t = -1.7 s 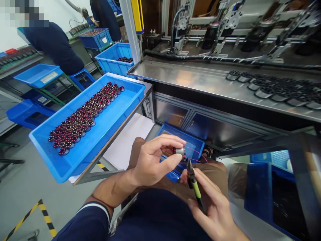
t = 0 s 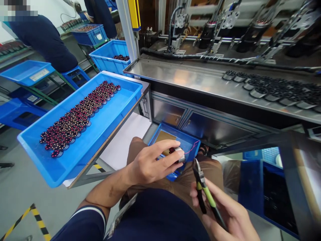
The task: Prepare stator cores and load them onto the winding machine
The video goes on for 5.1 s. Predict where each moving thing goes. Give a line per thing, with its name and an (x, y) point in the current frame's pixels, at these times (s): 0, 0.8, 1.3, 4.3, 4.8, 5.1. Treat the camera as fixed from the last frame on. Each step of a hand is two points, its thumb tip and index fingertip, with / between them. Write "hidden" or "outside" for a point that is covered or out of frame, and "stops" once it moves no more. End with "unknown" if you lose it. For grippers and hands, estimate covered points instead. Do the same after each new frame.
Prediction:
left hand: (178, 164)/(182, 154) (176, 168)/(179, 151) (176, 167)/(181, 152) outside unknown
right hand: (203, 209)/(197, 179) (200, 215)/(190, 179) (198, 202)/(190, 175) outside outside outside

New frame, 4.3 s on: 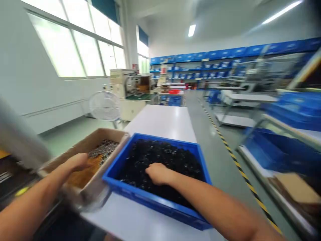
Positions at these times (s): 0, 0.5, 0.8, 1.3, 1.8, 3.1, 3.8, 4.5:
silver stator core: hidden hidden hidden (91, 158) (93, 240) outside outside outside
black plastic end cap: hidden hidden hidden hidden (108, 231) outside outside outside
black plastic end cap: hidden hidden hidden hidden hidden hidden (136, 161) outside
right hand: (151, 182)/(153, 177) (151, 179)/(151, 178) (149, 177)/(148, 173) (146, 170)/(143, 171) (115, 222)/(101, 231) (108, 240)/(101, 234) (136, 164)/(136, 162) outside

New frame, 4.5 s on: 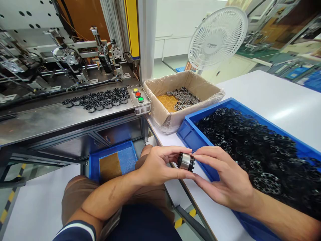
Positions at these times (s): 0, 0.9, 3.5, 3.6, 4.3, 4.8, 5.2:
silver stator core: hidden hidden hidden hidden (188, 88) (199, 165) (196, 166)
black plastic end cap: hidden hidden hidden hidden (219, 125) (207, 168) (204, 169)
left hand: (195, 184)/(193, 153) (199, 189)/(195, 154) (184, 85)/(182, 81) unknown
right hand: (196, 171)/(194, 159) (196, 172)/(192, 164) (218, 150)/(211, 154) (219, 151)/(211, 155) (219, 131)/(216, 121) (208, 171)/(215, 160) (207, 171)/(209, 164)

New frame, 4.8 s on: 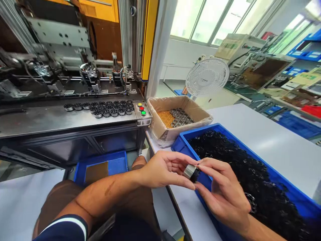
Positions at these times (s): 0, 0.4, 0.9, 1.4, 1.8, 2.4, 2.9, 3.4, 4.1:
silver stator core: (190, 171) (187, 172) (184, 171) (182, 171) (183, 169) (172, 164) (178, 162) (185, 171) (183, 172)
black plastic end cap: (196, 175) (193, 175) (189, 174) (187, 175) (188, 173) (168, 164) (173, 161) (180, 169) (179, 170)
black plastic end cap: hidden hidden hidden hidden hidden hidden (208, 149) (190, 173) (189, 174)
left hand: (196, 193)/(198, 163) (194, 197)/(195, 166) (188, 200)/(191, 165) (187, 188)/(189, 164) (187, 179)/(194, 164) (182, 176)/(181, 156) (185, 176)/(186, 157) (193, 191)/(192, 165) (192, 192)/(191, 167)
right hand: (197, 179)/(201, 167) (195, 179)/(197, 169) (193, 178)/(191, 172) (192, 181)/(189, 172) (190, 180)/(192, 162) (212, 151)/(215, 152) (208, 153)/(207, 152) (193, 179)/(192, 168) (191, 179)/(189, 166)

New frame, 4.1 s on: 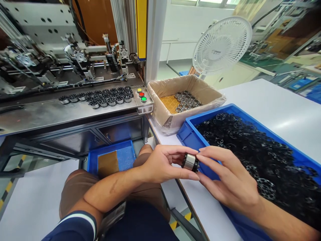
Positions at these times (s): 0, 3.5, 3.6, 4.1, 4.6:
silver stator core: hidden hidden (182, 97) (188, 151) (193, 157)
right hand: (199, 170)/(196, 157) (220, 137)/(217, 141) (220, 134)/(216, 134) (202, 164)/(205, 169) (201, 166)/(204, 161)

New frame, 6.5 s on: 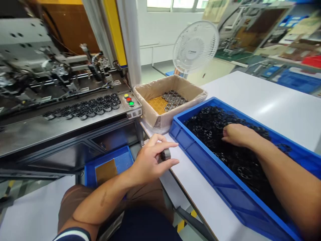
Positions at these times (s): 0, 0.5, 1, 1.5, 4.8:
silver stator core: (167, 155) (169, 150) (177, 157) (175, 158) hidden
black plastic end cap: (162, 156) (165, 151) (172, 157) (170, 158) hidden
black plastic end cap: hidden (192, 144) (182, 158) (180, 158) hidden
left hand: (179, 163)/(177, 145) (181, 168)/(179, 141) (190, 177)/(186, 148) (187, 174)/(185, 147) (178, 97)/(175, 94)
right hand: (217, 121)/(220, 124) (196, 143)/(190, 137) (190, 161)/(180, 151) (185, 162)/(174, 153) (205, 140)/(204, 144)

